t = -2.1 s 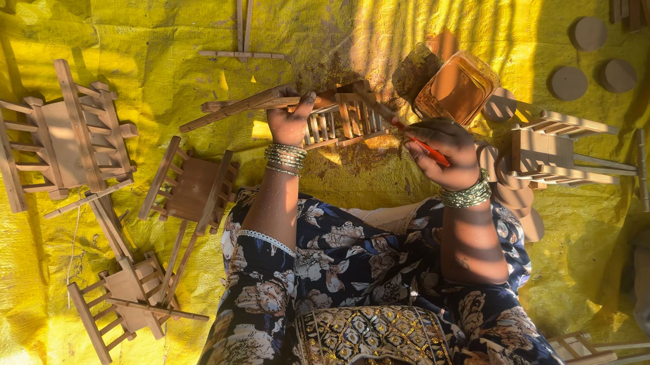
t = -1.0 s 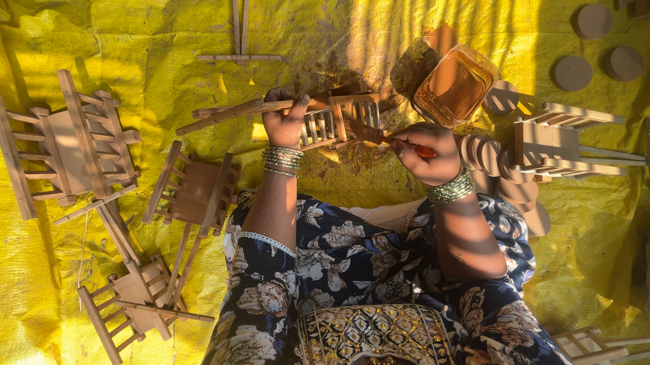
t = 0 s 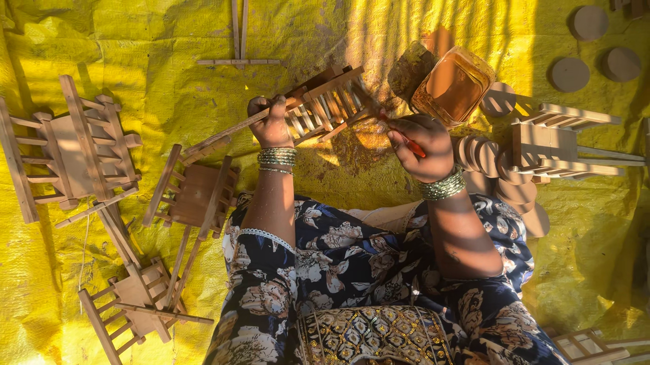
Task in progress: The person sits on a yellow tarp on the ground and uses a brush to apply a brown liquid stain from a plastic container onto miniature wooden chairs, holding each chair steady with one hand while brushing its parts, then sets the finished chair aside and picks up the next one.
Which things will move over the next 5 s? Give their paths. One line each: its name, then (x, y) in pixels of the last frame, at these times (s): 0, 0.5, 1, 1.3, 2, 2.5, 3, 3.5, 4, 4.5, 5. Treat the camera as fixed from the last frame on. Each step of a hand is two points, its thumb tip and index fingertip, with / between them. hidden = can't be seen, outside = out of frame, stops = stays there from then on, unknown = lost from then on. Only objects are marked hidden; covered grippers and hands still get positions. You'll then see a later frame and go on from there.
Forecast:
miniature wooden cart with railings: (313, 99) (321, 99) (315, 105) (317, 105) (329, 117) (324, 109) (317, 105) (315, 103) (314, 101) (310, 132) (298, 162)
red-handled paintbrush: (387, 121) (385, 118) (380, 133) (398, 124) (402, 147) (414, 133) (389, 134) (401, 122) (400, 121) (515, 209) (562, 279)
left hand: (280, 97)/(267, 102) (292, 99)/(279, 101) (278, 103)/(263, 104) (280, 104)/(266, 104) (303, 107)/(286, 103) (293, 97)/(277, 97) (278, 101)/(265, 104) (279, 100)/(265, 104) (279, 94)/(267, 97) (279, 121)/(263, 116) (262, 148)/(253, 151)
right hand: (389, 135)/(389, 125) (386, 128)/(387, 122) (387, 139)/(383, 130) (401, 134)/(400, 127) (415, 154)/(402, 146) (417, 141)/(412, 132) (397, 135)/(393, 131) (407, 126)/(404, 121) (410, 133)/(408, 123) (535, 222)/(528, 214) (592, 302)/(584, 290)

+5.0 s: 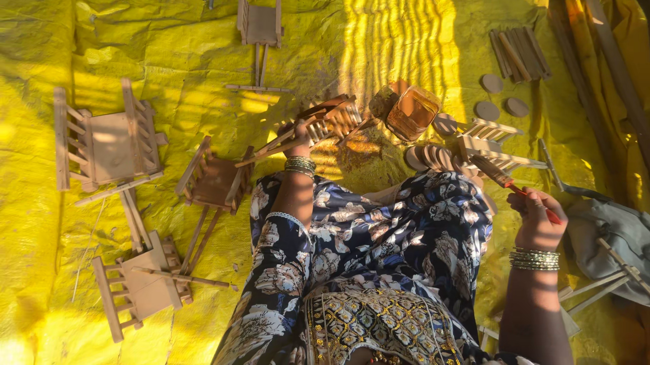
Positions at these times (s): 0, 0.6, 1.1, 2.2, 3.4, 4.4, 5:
miniature wooden cart with railings: (325, 119) (323, 130) (314, 122) (277, 97) (315, 103) stops
red-handled paintbrush: (513, 188) (516, 225) (460, 174) (371, 87) (368, 115) (365, 103) (365, 103)
left hand: (301, 105)/(292, 110) (303, 110)/(302, 127) (281, 118)/(272, 120) (237, 75)/(223, 81) (296, 91)/(283, 94) (297, 87)/(288, 97) (300, 92)/(286, 99)
right hand: (534, 196)/(528, 191) (539, 233)/(531, 228) (479, 176)/(470, 173) (381, 77)/(374, 76) (374, 115)/(372, 118) (373, 108)/(371, 105) (371, 115)/(368, 105)

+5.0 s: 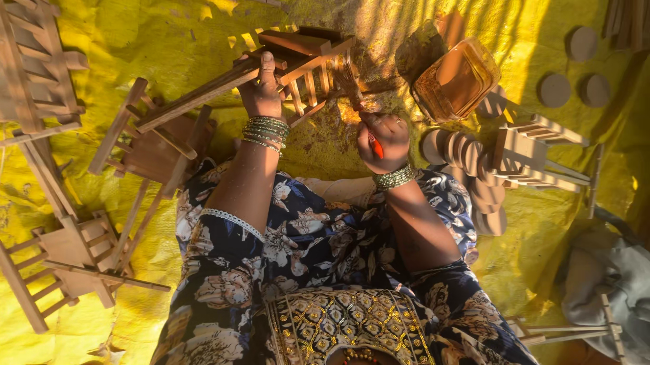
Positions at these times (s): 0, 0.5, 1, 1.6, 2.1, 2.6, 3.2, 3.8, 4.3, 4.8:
red-handled paintbrush: (359, 107) (345, 106) (366, 112) (368, 118) (353, 128) (370, 105) (362, 105) (363, 100) (367, 99) (357, 103)
left hand: (268, 57)/(250, 56) (263, 57)/(247, 55) (260, 55)/(254, 56) (261, 56)/(245, 50) (262, 55)/(247, 51) (255, 56)/(245, 52) (252, 48)/(248, 52) (255, 53)/(247, 52) stops
right hand: (364, 127)/(362, 113) (347, 127)/(348, 113) (372, 115)/(368, 115) (373, 123)/(370, 123) (359, 131)/(361, 138) (373, 113)/(373, 114) (359, 122)/(360, 109) (362, 118)/(364, 106) (362, 120)/(363, 107) (361, 113)/(361, 104)

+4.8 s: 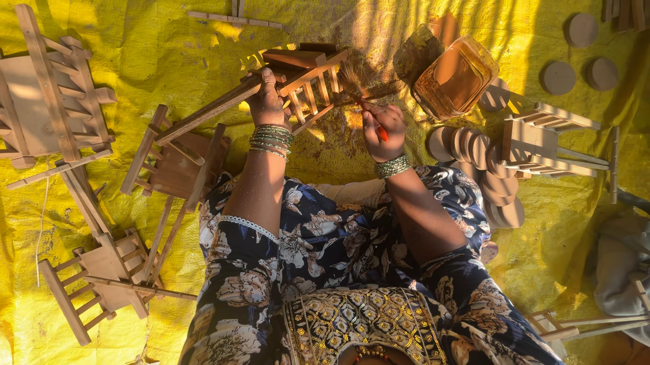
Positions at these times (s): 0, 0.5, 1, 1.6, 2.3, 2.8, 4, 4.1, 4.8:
red-handled paintbrush: (364, 103) (369, 111) (377, 115) (368, 111) (370, 117) (378, 100) (380, 89) (383, 86) (360, 124)
right hand: (369, 113)/(368, 104) (375, 111)/(373, 113) (380, 115)/(376, 116) (374, 115)/(372, 117) (373, 119)/(373, 118) (381, 109)/(381, 116) (380, 104)/(383, 95) (380, 102)/(383, 91) (371, 125)/(368, 122)

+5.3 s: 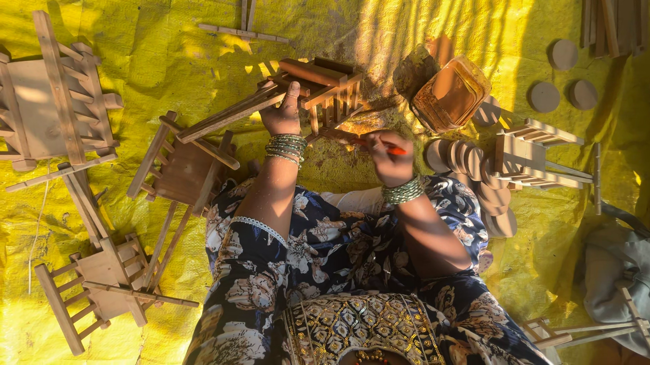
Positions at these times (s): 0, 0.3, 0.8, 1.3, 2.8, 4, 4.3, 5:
red-handled paintbrush: (364, 142) (381, 129) (370, 135) (366, 145) (389, 128) (365, 142) stops
left hand: (294, 82)/(272, 77) (298, 81)/(275, 76) (300, 83)/(279, 75) (299, 84)/(279, 77) (291, 88)/(272, 82) (306, 94)/(286, 80) stops
right hand: (372, 137)/(368, 140) (390, 125)/(383, 126) (381, 130)/(375, 135) (368, 148)/(368, 150) (395, 139)/(389, 130) (364, 148)/(363, 142) (367, 151)/(365, 146) (367, 152)/(364, 149)

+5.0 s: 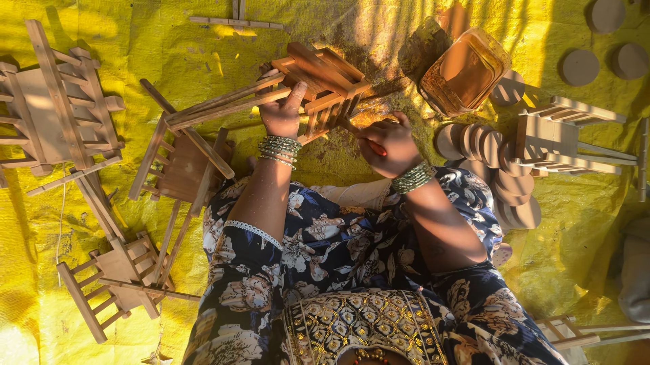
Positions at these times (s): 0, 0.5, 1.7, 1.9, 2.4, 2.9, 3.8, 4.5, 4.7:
miniature wooden cart with railings: (315, 91) (310, 86) (312, 87) (307, 86) (313, 91) (306, 82) (306, 71) (315, 73) (316, 75)
red-handled paintbrush: (361, 136) (373, 120) (386, 109) (387, 106) (383, 115) (391, 102) (347, 132) (385, 109) (388, 108)
left hand: (302, 86)/(280, 72) (288, 78)/(270, 68) (290, 75)/(269, 65) (284, 78)/(269, 70) (299, 86)/(280, 68) (280, 70)/(262, 61) (275, 69)/(257, 68) (309, 79)/(278, 70) (320, 84)/(293, 81)
right hand: (363, 144)/(360, 142) (376, 130)/(372, 122) (389, 108)/(385, 107) (395, 102)/(389, 101) (389, 103)/(383, 105) (396, 94)/(390, 94) (357, 146)/(354, 135) (408, 98)/(399, 98) (414, 94)/(405, 96)

